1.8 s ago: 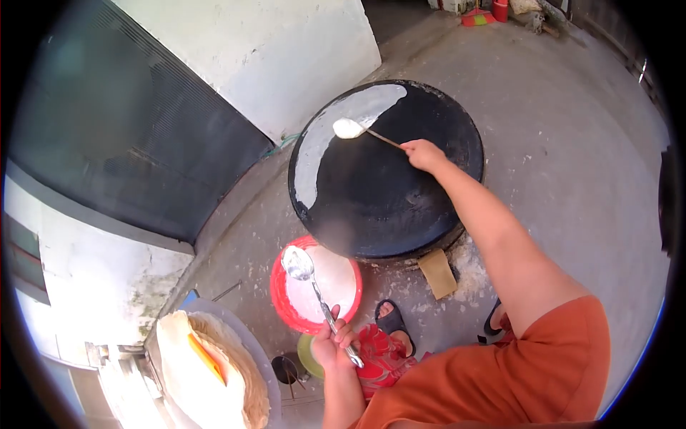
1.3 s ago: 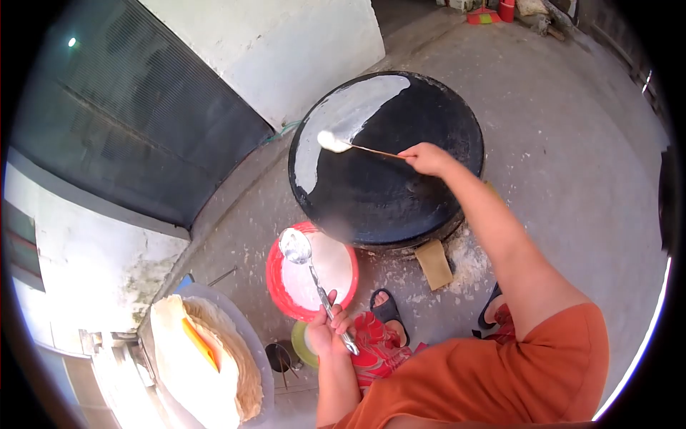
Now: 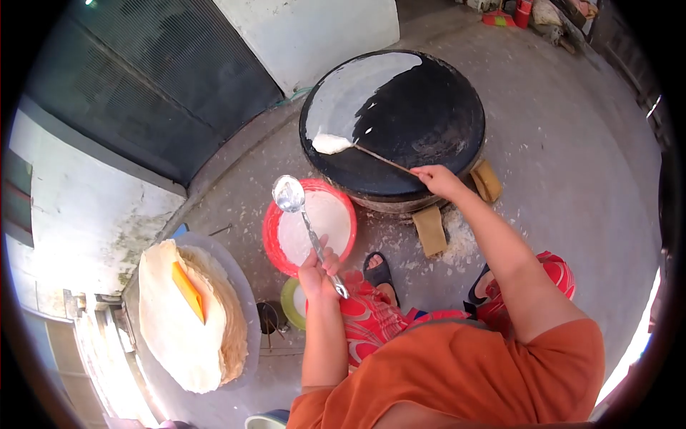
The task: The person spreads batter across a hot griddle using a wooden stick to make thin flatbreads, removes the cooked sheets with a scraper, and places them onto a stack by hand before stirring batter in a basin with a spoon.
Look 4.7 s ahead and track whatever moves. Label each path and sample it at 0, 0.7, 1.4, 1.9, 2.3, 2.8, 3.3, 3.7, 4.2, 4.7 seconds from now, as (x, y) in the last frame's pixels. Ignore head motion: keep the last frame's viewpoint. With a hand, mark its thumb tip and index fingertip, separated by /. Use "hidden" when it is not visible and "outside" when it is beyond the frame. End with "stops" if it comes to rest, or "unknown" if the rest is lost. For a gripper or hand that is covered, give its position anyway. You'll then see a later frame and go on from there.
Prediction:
long wooden spreading stick: (397, 166) (322, 175) (359, 200) (355, 206) (380, 212) (432, 187) (458, 176) (478, 158) (478, 143) (481, 128)
metal ladle: (312, 235) (305, 240) (296, 245) (298, 248) (303, 246) (314, 243) (327, 236) (338, 229) (343, 224) (341, 211)
left hand: (311, 248)/(324, 237) (305, 254)/(318, 243) (297, 259)/(310, 248) (299, 258)/(312, 246) (301, 259)/(313, 247) (312, 254)/(324, 244) unknown
right hand: (419, 175)/(413, 171) (337, 205)/(334, 182) (361, 238)/(369, 208) (364, 238)/(363, 208) (388, 238)/(388, 210) (446, 224)/(441, 201) (469, 207)/(466, 185) (488, 186)/(483, 168) (501, 165)/(492, 148) (505, 135)/(493, 125)

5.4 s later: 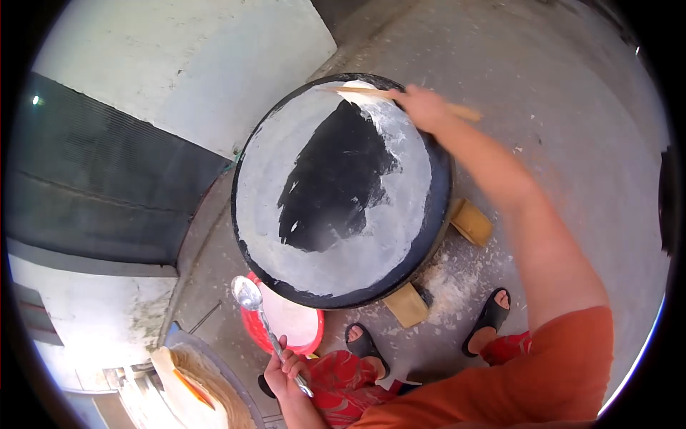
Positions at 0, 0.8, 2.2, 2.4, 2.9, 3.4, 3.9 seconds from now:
long wooden spreading stick: (397, 97) (374, 154) (337, 215) (374, 184) (360, 250) (323, 292) (358, 246)
metal ladle: (272, 337) (267, 358) (264, 369) stops
left hand: (274, 351)/(280, 337) (269, 372)/(277, 361) (267, 380)/(274, 372) stops
right hand: (410, 104)/(393, 93) (389, 159)/(381, 153) (356, 215)/(348, 207) (388, 203)/(380, 195) (381, 262)/(363, 249) (354, 300)/(337, 286) (391, 271)/(375, 257)

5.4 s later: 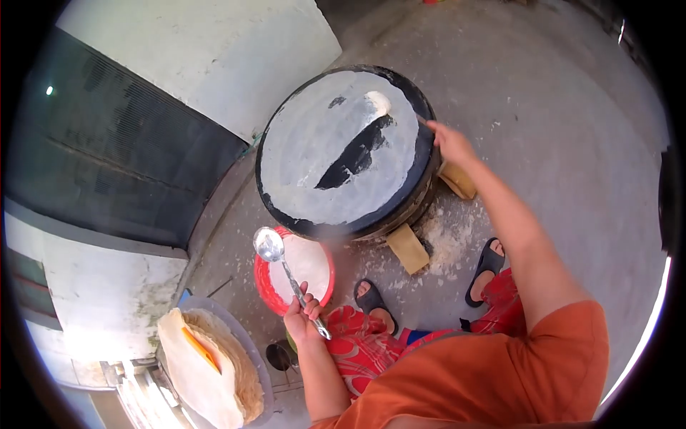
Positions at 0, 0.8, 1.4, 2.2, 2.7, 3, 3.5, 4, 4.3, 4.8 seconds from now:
long wooden spreading stick: (424, 122) (433, 139) (397, 188) (369, 218) (348, 232) (367, 202) (365, 284) (423, 202) (415, 184) (427, 183)
metal ladle: (293, 282) (296, 285) (301, 284) (306, 281) (315, 242) (284, 256) (274, 304) (308, 303) stops
left hand: (293, 296)/(303, 285) (294, 297)/(307, 286) (300, 295)/(311, 285) (307, 293)/(319, 285) (321, 249)/(329, 250) (282, 267)/(293, 255) (271, 309)/(283, 304) (283, 314)/(290, 313) (268, 307)/(273, 298) (315, 242)/(320, 231)
right hand: (438, 136)/(430, 127) (448, 149)/(440, 143) (413, 195)/(404, 187) (388, 231)/(382, 218) (362, 245)/(356, 236) (373, 218)/(369, 208) (369, 287)/(358, 275) (431, 222)/(429, 196) (426, 201)/(420, 185) (438, 193)/(433, 180)

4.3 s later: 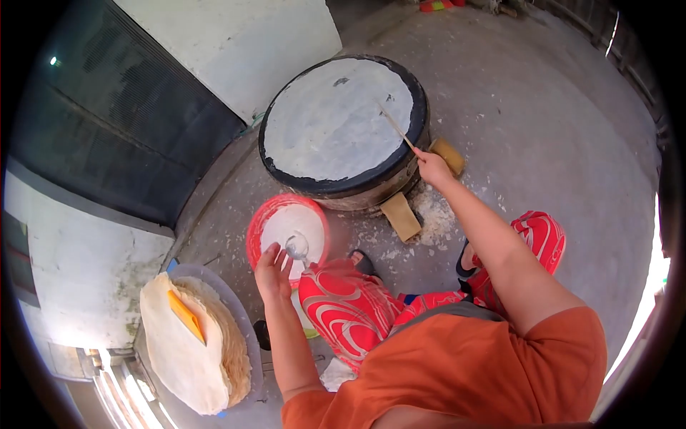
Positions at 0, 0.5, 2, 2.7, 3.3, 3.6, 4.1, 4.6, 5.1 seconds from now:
long wooden spreading stick: (411, 145) (421, 143) (372, 203) (321, 224) (379, 112) (392, 103) (375, 112) (385, 110) (383, 114)
left hand: (271, 250)/(275, 245) (330, 169)/(333, 163) (353, 171)/(356, 165) (346, 165)/(347, 159) (347, 164)/(350, 156) stops
right hand: (420, 159)/(415, 146) (431, 151)/(426, 142) (409, 213)/(394, 198) (347, 220)/(339, 214) (403, 124)/(397, 117) (412, 118)/(407, 110) (390, 119)/(384, 113) (405, 122)/(398, 119) (397, 123)/(391, 117)

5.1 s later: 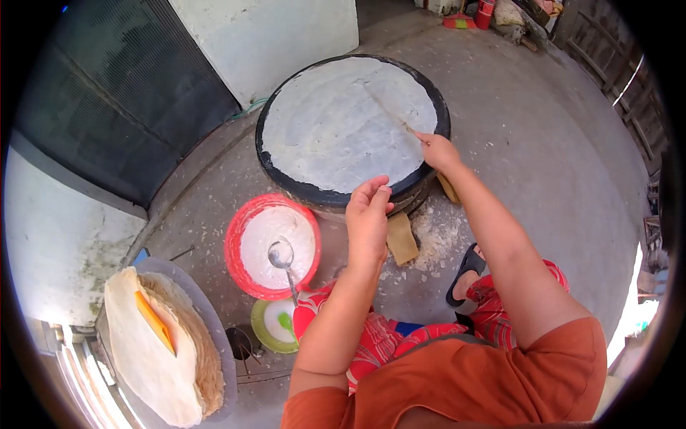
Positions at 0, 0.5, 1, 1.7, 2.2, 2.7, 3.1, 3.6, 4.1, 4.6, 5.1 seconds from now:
long wooden spreading stick: (409, 129) (397, 146) (450, 181) (445, 224) (442, 204) (431, 231) (427, 176) (398, 122) (387, 120) (419, 159) (431, 163)
left hand: (384, 188)/(387, 179) (381, 187)/(385, 179) (383, 192)/(386, 183) (375, 194)/(377, 185) (370, 196)/(372, 186) (371, 196)/(373, 187) (384, 201)/(388, 192) (387, 195)/(388, 187) (388, 194)/(391, 186) (391, 198)/(394, 190) (400, 201)/(404, 194)
right hand: (423, 142)/(417, 134) (424, 163)/(413, 156) (482, 225)/(475, 213) (468, 247)/(464, 234) (477, 258)/(468, 235) (464, 263)/(460, 246) (449, 224)/(450, 187) (413, 144)/(405, 134) (401, 138)/(398, 137) (434, 174)/(427, 162) (454, 198)/(447, 185)

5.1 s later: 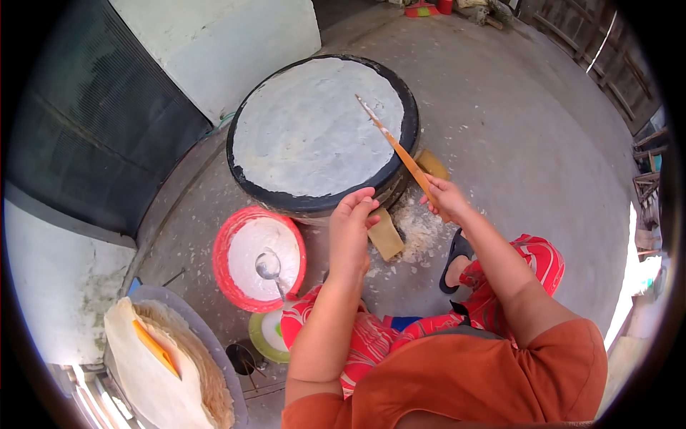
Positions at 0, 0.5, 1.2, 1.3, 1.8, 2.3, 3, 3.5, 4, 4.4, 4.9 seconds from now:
long wooden spreading stick: (403, 154) (414, 147) (330, 179) (350, 175) (296, 238) (291, 255) stops
yellow plastic scraper: (155, 346) (155, 346) (155, 346) (155, 346) (155, 346) (155, 346) (150, 344) (222, 284) (428, 119) (392, 72) (341, 45)
left hand: (368, 199)/(372, 191) (366, 200)/(369, 193) (356, 200)/(361, 192) (356, 202)/(361, 194) (361, 200)/(363, 191) (257, 218)/(257, 203) (164, 355)/(163, 360) (236, 338)/(214, 327) (286, 328)/(266, 310) (288, 286)/(272, 274) (282, 250)/(271, 245)
right hand: (430, 186)/(421, 175) (445, 194)/(437, 177) (376, 207)/(366, 199) (394, 208)/(385, 198) (319, 256)/(311, 238) (385, 280)/(380, 273) (401, 287)/(395, 281) (333, 289)/(315, 258) (433, 117)/(441, 103) (403, 68)/(410, 52) (350, 40)/(346, 29)

